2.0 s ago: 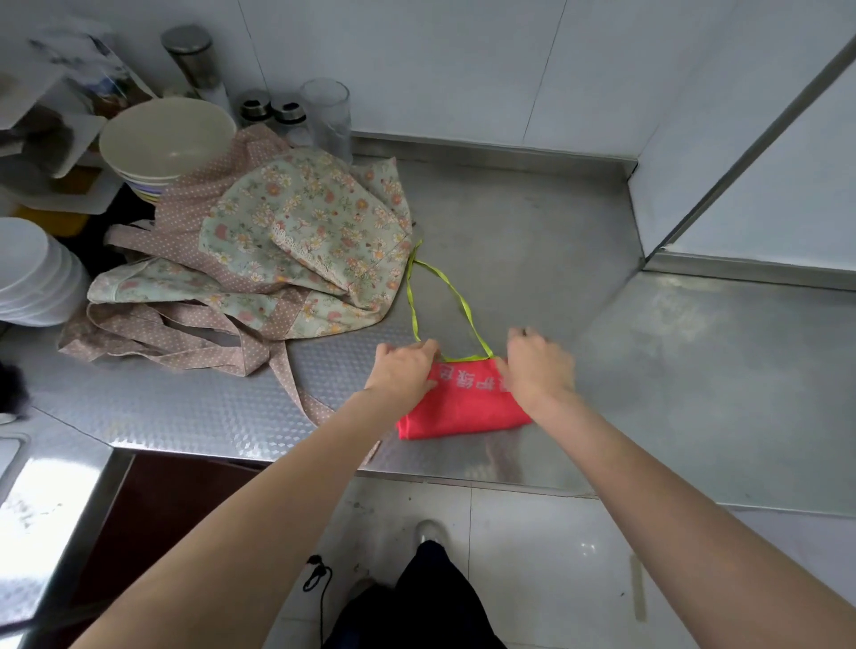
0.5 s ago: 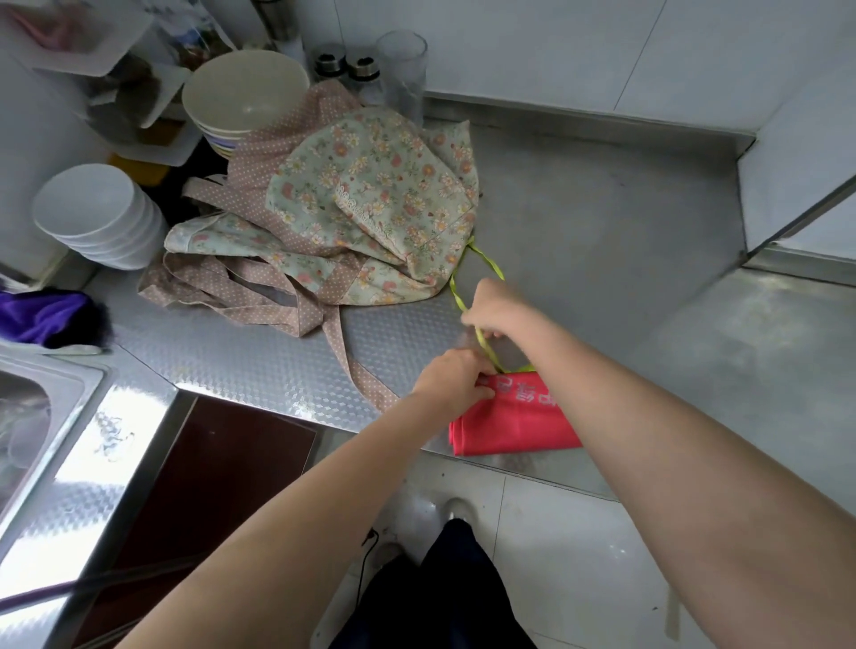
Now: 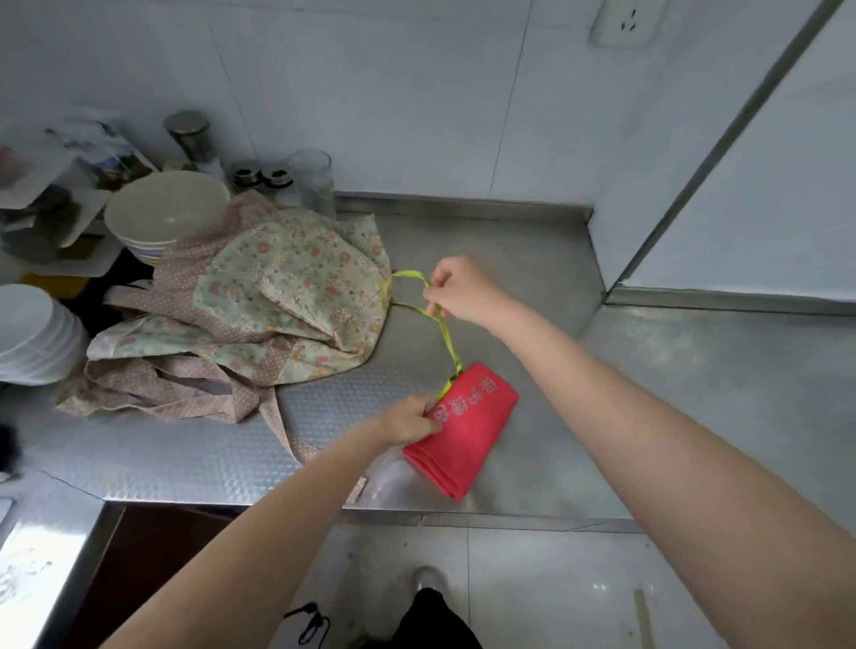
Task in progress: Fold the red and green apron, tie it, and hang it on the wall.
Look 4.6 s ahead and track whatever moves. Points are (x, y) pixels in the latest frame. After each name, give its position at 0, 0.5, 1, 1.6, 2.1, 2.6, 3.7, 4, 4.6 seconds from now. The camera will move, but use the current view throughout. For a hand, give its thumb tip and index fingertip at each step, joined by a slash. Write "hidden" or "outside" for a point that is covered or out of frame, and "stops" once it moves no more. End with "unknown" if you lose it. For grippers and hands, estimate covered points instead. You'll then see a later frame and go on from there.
red apron with green straps: (463, 430) (408, 300) (461, 405) (446, 415) (519, 244) (460, 398) (461, 446) (459, 441) (465, 437)
left hand: (437, 421)/(438, 417) (381, 315)/(387, 313) (430, 370)/(453, 373) (436, 374)/(438, 374) (478, 263)/(500, 252) (443, 376)/(446, 383) (438, 392)/(441, 402) (435, 356)/(432, 370) (434, 394)/(444, 390)
right hand: (429, 294)/(430, 293) (479, 297)/(482, 298) (474, 324)/(450, 339) (484, 246)/(479, 286) (550, 271)/(553, 263) (478, 354)/(468, 356) (440, 382)/(429, 386) (430, 393)/(436, 401) (447, 391)/(452, 397)

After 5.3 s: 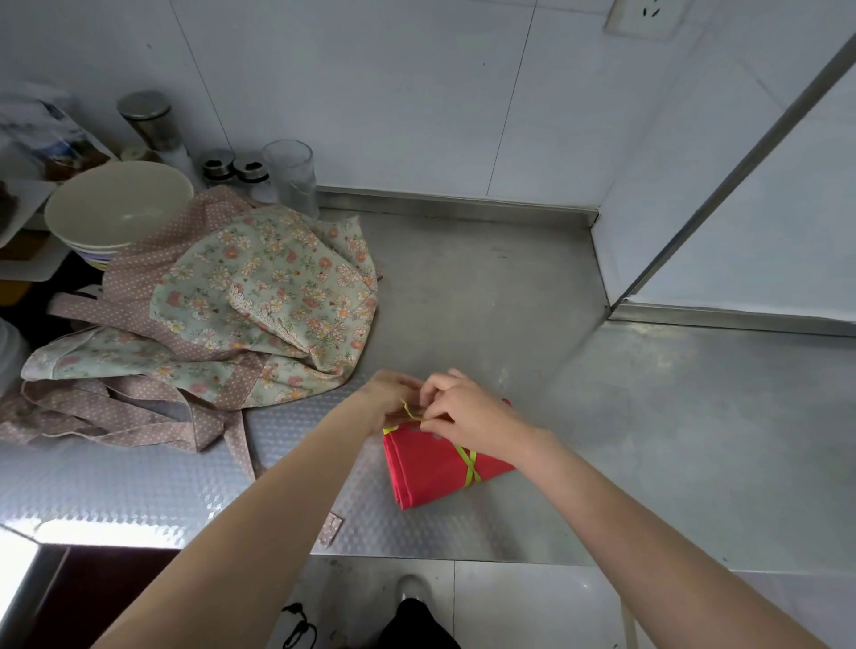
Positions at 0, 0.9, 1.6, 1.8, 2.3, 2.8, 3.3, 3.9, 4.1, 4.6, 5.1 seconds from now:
red apron with green straps: (447, 459) (458, 463) (460, 462) (460, 464) (458, 461) (464, 461) (467, 466) (471, 469) (472, 474) (462, 467) (464, 423)
left hand: (423, 408)/(432, 399) (456, 367)/(460, 360) (460, 381)/(454, 410) (464, 388)/(460, 399) (442, 395)/(448, 401) (447, 374)/(448, 384) (460, 376)/(460, 380) (467, 395)/(469, 407) (467, 389)/(469, 406) (447, 383)/(454, 394) (459, 450)/(471, 378)
right hand: (418, 424)/(421, 429) (433, 395)/(434, 413) (464, 402)/(470, 391) (463, 425)/(467, 399) (449, 398)/(448, 400) (459, 393)/(460, 399) (457, 400)/(459, 406) (472, 390)/(467, 386) (468, 422)/(470, 406) (457, 410)/(468, 408) (489, 390)/(486, 393)

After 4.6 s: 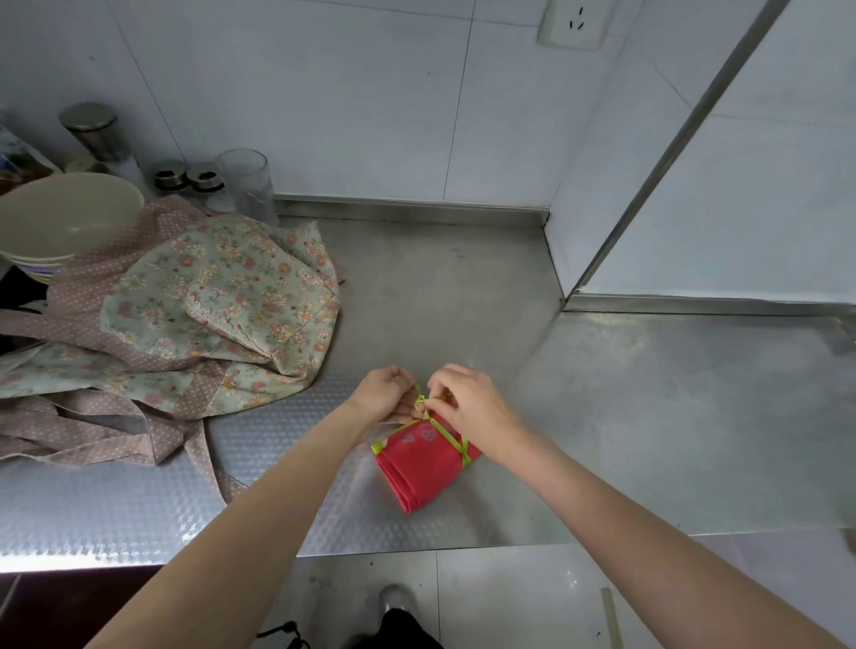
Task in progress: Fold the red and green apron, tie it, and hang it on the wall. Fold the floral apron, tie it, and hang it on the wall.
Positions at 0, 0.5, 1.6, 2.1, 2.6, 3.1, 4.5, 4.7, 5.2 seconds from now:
red apron with green straps: (427, 458) (425, 413) outside hidden hidden outside hidden hidden hidden
floral apron with pink dotted trim: (190, 321) (190, 321) (190, 321) (190, 321) (190, 321) (190, 321) (190, 321) (195, 318) (350, 160)
left hand: (409, 378)/(416, 387) (421, 439)/(431, 369) outside unknown
right hand: (419, 402)/(430, 399) (447, 379)/(444, 381) outside unknown

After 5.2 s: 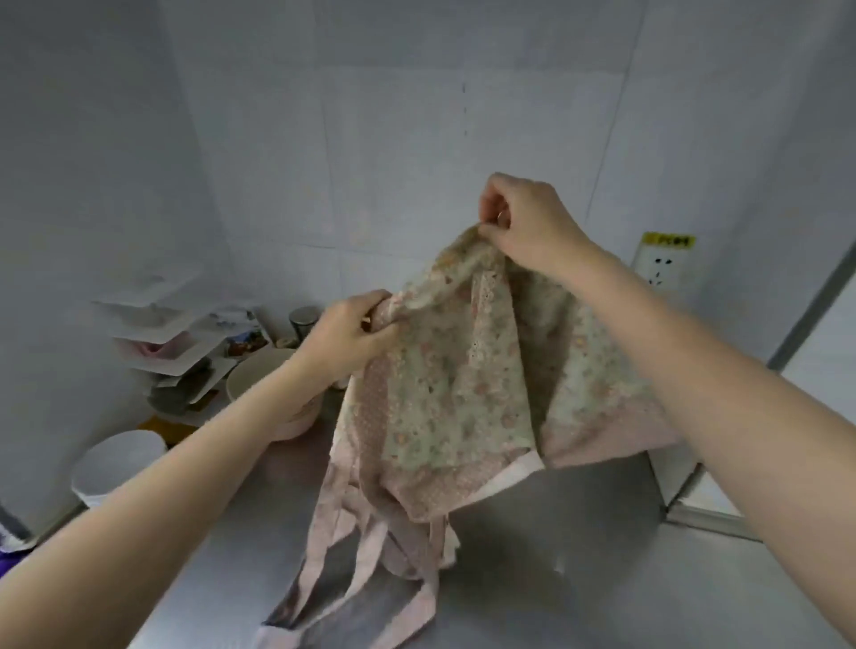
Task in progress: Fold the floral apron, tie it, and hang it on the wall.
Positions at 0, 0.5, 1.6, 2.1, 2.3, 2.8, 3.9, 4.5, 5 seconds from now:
floral apron with pink dotted trim: (481, 381) (483, 429) (450, 443) (457, 509) (457, 531) (451, 377) (347, 405) (746, 272) (538, 500)
left hand: (407, 322)/(397, 323) (428, 376)/(431, 368) (405, 450)/(380, 429) (405, 482)/(437, 456) (391, 500)/(415, 469) (329, 222)/(334, 206) (215, 169)/(210, 189) (544, 93)/(537, 116) (399, 463)/(428, 433)
right hand: (483, 227)/(479, 220) (541, 369)/(538, 370) (432, 330)/(429, 347) (573, 562)/(577, 580) (549, 599)/(532, 554) (570, 244)/(602, 238) (534, 213)/(602, 215) outside (426, 547)/(418, 512)

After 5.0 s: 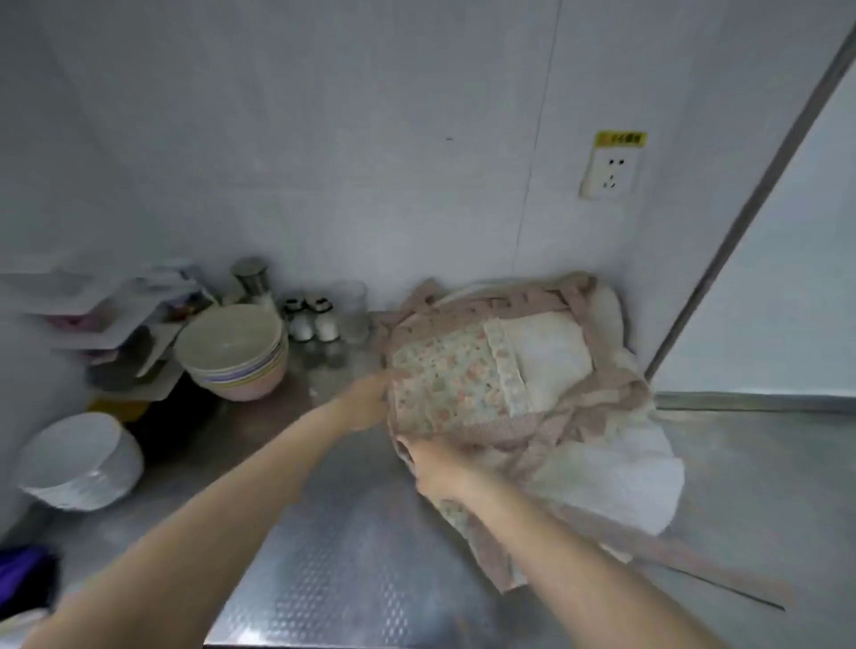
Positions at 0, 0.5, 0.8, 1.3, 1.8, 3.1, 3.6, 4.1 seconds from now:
floral apron with pink dotted trim: (522, 408) (502, 467) (496, 469) (495, 462) (499, 473) (468, 475) (472, 476) (486, 480)
left hand: (380, 400)/(405, 367) (441, 568)/(442, 532) (424, 548)/(413, 548) (380, 561)/(377, 540) (421, 576)/(419, 575) (357, 492)/(348, 494) (333, 477)/(324, 455) (444, 559)/(433, 499)
right hand: (421, 472)/(406, 443) (513, 598)/(518, 566) (522, 454)/(514, 451) (393, 514)/(387, 490) outside/(463, 554) (482, 490)/(474, 486) (481, 484)/(476, 486) (497, 547)/(500, 502)

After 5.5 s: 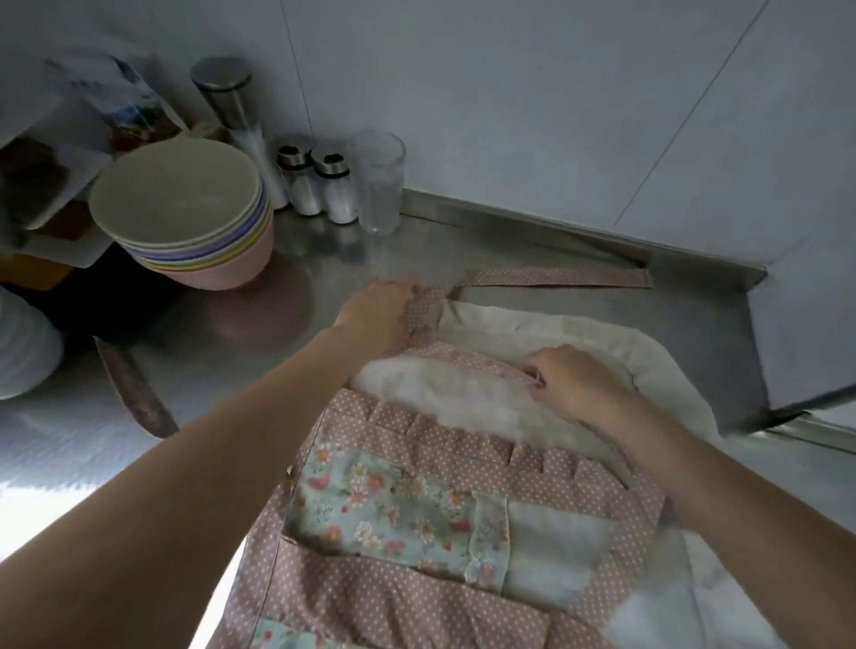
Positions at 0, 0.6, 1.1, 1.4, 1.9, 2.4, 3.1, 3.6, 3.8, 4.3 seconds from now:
floral apron with pink dotted trim: (488, 495) (495, 486) (507, 512) (509, 568) (505, 573) (487, 559) (472, 514) (470, 532) (478, 531) (499, 522)
left hand: (412, 316)/(416, 284) (423, 328)/(415, 334) (320, 333)/(344, 311) (323, 449)/(332, 449) (259, 400)/(246, 396) (367, 438)/(356, 436) (316, 433)/(320, 417) (249, 513)/(233, 541) (287, 482)/(299, 456) (295, 416)/(316, 412)
right hand: (524, 380)/(527, 387) (530, 352)/(534, 325) (568, 420)/(553, 384) (579, 504)/(557, 465) (529, 536)/(549, 532) (365, 395)/(375, 388) (377, 337)/(373, 358) (345, 410)/(327, 429) (347, 388)/(336, 409) (344, 423)/(322, 395)

